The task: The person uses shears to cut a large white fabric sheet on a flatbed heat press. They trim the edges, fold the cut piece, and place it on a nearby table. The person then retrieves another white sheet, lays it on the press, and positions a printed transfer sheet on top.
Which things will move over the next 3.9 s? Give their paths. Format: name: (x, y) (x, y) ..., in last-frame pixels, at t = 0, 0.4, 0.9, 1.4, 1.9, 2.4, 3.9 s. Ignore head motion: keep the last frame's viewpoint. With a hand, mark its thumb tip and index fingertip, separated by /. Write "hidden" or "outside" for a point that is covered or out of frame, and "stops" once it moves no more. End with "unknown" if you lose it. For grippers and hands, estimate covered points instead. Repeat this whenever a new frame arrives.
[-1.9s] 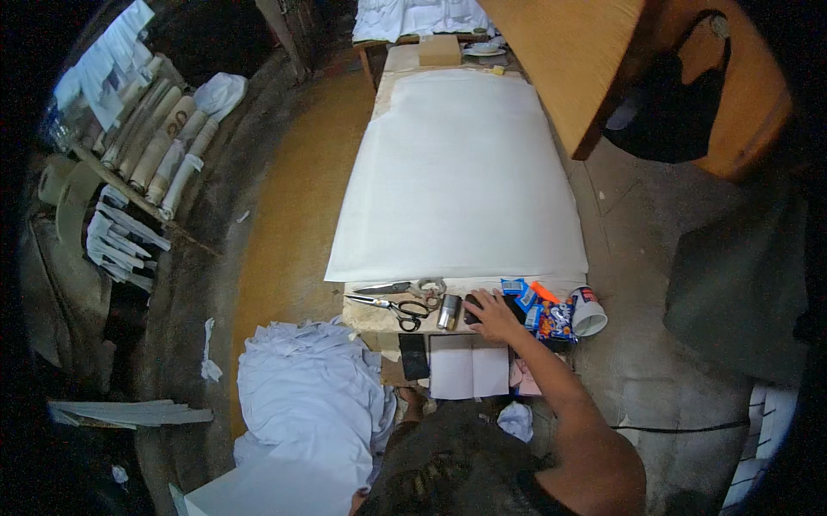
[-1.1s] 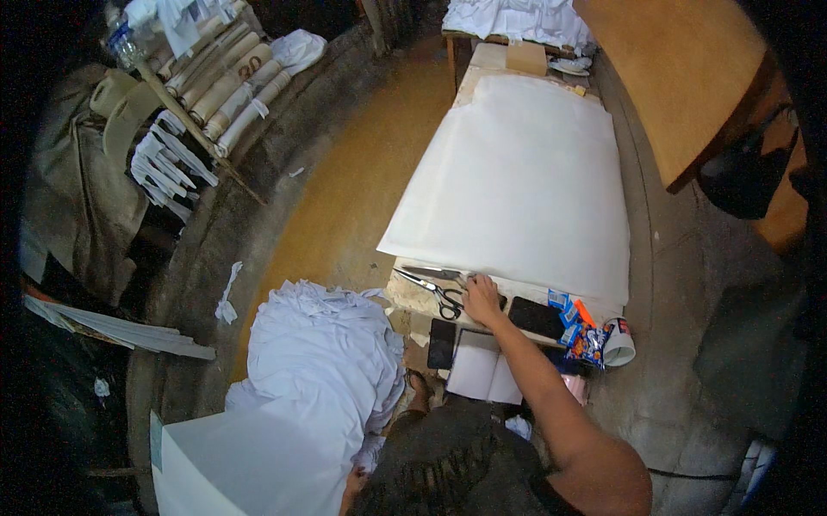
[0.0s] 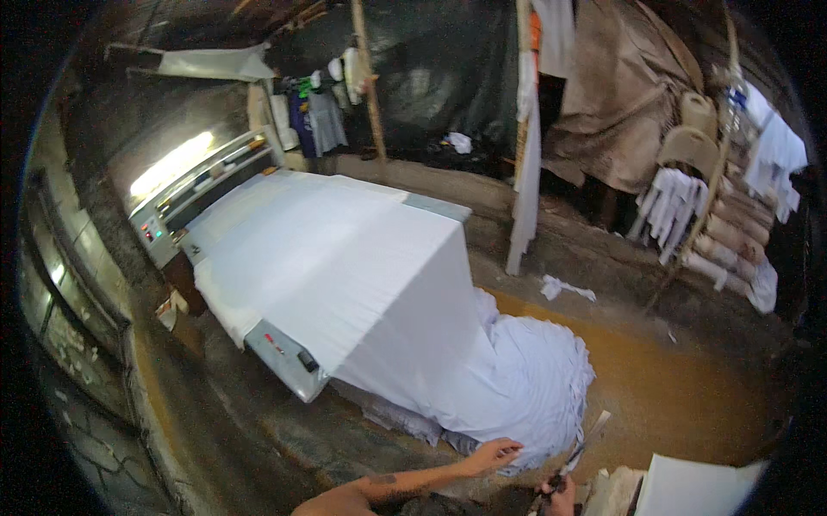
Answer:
large black-handled shears: (563, 475) (377, 413) (258, 368) (210, 310) (202, 285) (177, 275) (195, 233)
left hand: (515, 455)/(518, 445) (361, 405)/(364, 401) (246, 363)/(242, 358) (205, 306)/(209, 301) (202, 290)/(208, 284) (182, 278)/(192, 276) (222, 245)/(225, 239)
right hand: (555, 482)/(550, 479) (370, 433)/(368, 432) (252, 387)/(258, 392) (209, 323)/(212, 330) (197, 295)/(200, 302) (170, 282)/(174, 288) (186, 237)/(190, 242)

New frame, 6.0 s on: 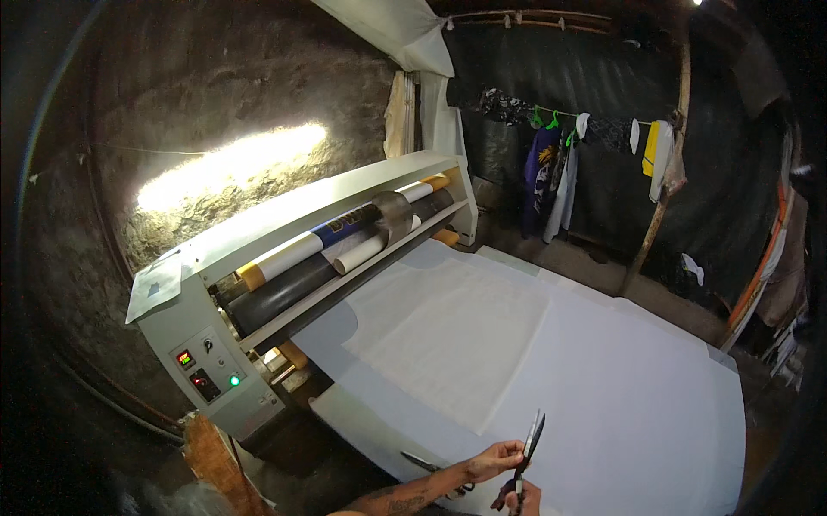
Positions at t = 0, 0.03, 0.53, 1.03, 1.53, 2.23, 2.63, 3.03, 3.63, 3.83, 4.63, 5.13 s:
large black-handled shears: (523, 464) (521, 464) (507, 445) (506, 450) (509, 441) (502, 451) (480, 482) (470, 473) hidden hidden (476, 482) (476, 485)
left hand: (521, 455)/(524, 458) (519, 453)/(522, 456) (503, 438)/(510, 438) (503, 446)/(511, 444) (473, 462)/(479, 454) (415, 452)/(416, 452) (412, 446)/(413, 438) (420, 456)/(421, 440) (421, 453)/(420, 449) (423, 451)/(423, 445) (415, 448)/(416, 442) (414, 448)/(415, 442)
right hand: (509, 489)/(506, 496) (507, 487)/(505, 493) (497, 470)/(494, 480) (494, 476)/(494, 485) (496, 461)/(495, 472) (492, 466)/(497, 475) (489, 505)/(492, 504) (491, 502)/(494, 504) (483, 498)/(489, 496) (482, 498)/(488, 496) (481, 511)/(490, 506) (481, 510)/(489, 506)

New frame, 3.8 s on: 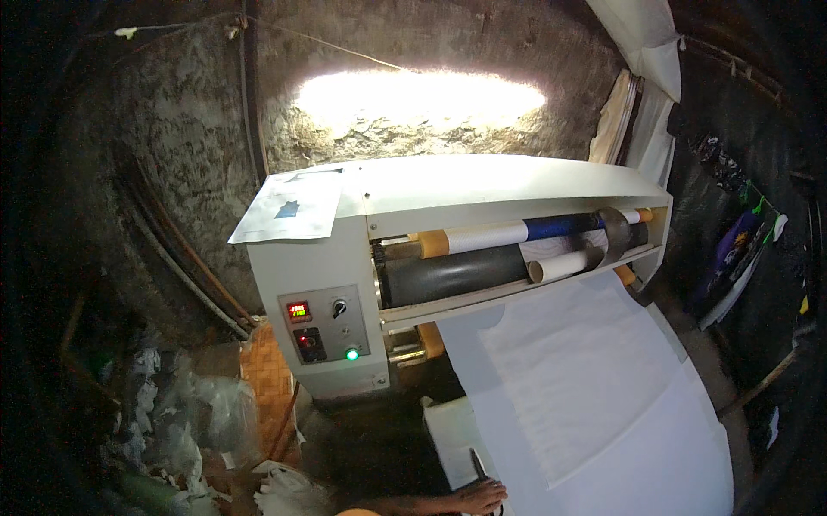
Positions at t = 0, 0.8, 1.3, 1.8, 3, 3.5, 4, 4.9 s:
left hand: (498, 504)/(502, 497) (497, 503)/(502, 496) (497, 503)/(501, 497) (496, 502)/(500, 496) (491, 502)/(496, 496) (491, 503)/(496, 496) (507, 502)/(515, 494) (536, 472)/(542, 444)

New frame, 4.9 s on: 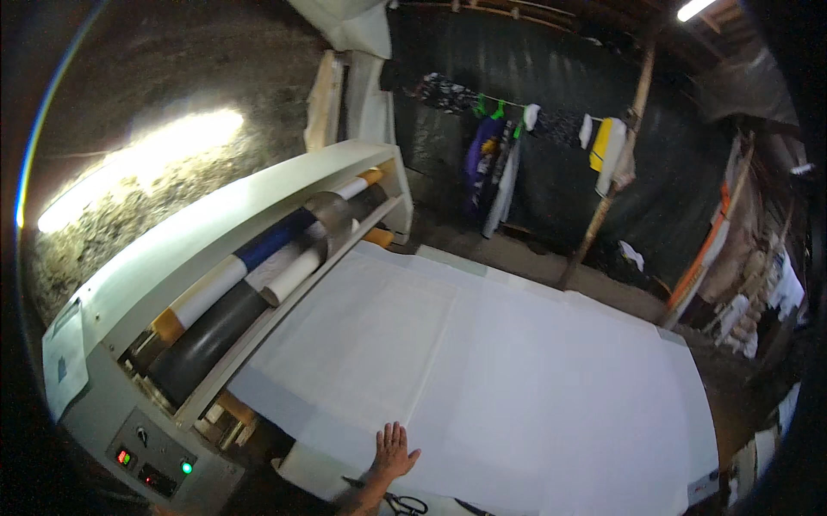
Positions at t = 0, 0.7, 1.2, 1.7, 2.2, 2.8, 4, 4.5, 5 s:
large black-handled shears: (473, 508) outside outside (485, 515) (482, 515) (473, 513) (484, 515) stops
left hand: (420, 451)/(401, 427) (418, 463)/(406, 439) (415, 475)/(404, 448) (427, 492)/(421, 467) (423, 502)/(422, 481) (421, 500)/(412, 482) (423, 491)/(416, 482) (415, 496)/(406, 488) (407, 503)/(401, 488)

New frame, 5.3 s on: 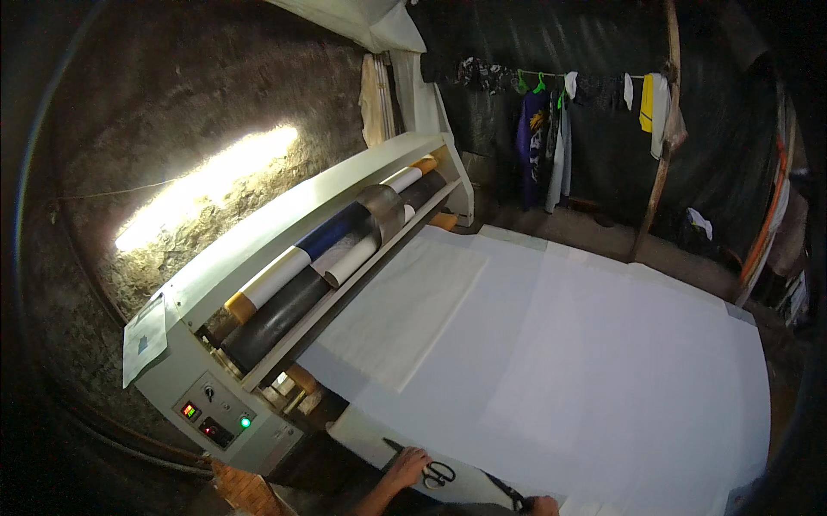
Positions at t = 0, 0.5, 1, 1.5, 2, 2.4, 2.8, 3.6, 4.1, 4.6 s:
large black-handled shears: (512, 494) (511, 496) (510, 492) (512, 494) (510, 491) (509, 489) (507, 487) (519, 497) (514, 496) (552, 481)
black scissors: (425, 466) (425, 466) (425, 466) (425, 466) (425, 466) (425, 466) (425, 466) (425, 466) (426, 464) (501, 497)
left hand: (420, 467)/(430, 461) (419, 463)/(426, 460) (421, 465)/(428, 460) (406, 451)/(417, 442) (344, 289)/(327, 267) (332, 271)/(321, 278) (339, 273)/(324, 274) (378, 302)/(371, 292) (406, 461)/(415, 454) (485, 492)/(493, 490)
right hand: (520, 510)/(522, 507) (506, 515)/(524, 513) (512, 513)/(522, 508) (511, 514)/(522, 509) (512, 513)/(524, 510) (515, 512)/(525, 509) (517, 511)/(527, 510) (511, 512)/(526, 509) (508, 515)/(523, 508) (537, 504)/(549, 509)

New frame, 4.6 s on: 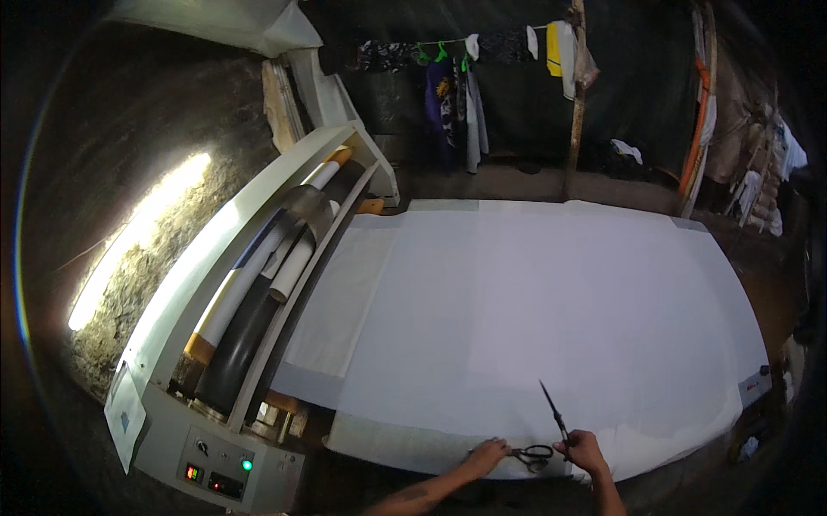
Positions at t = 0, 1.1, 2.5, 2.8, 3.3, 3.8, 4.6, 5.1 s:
large black-handled shears: (560, 422) (453, 454) (442, 458) stops
black scissors: (517, 453) (542, 447) stops
left hand: (499, 454)/(506, 450) (348, 363)/(333, 347) (378, 381)/(376, 366) (398, 405)/(398, 389) (389, 413)/(390, 399) (384, 415)/(384, 401) stops
right hand: (555, 448)/(568, 449) (454, 472)/(468, 465) (452, 478)/(464, 466) (445, 476)/(461, 464) (442, 473)/(462, 460) (448, 473)/(462, 460) (443, 471)/(459, 461) (441, 475)/(460, 470)

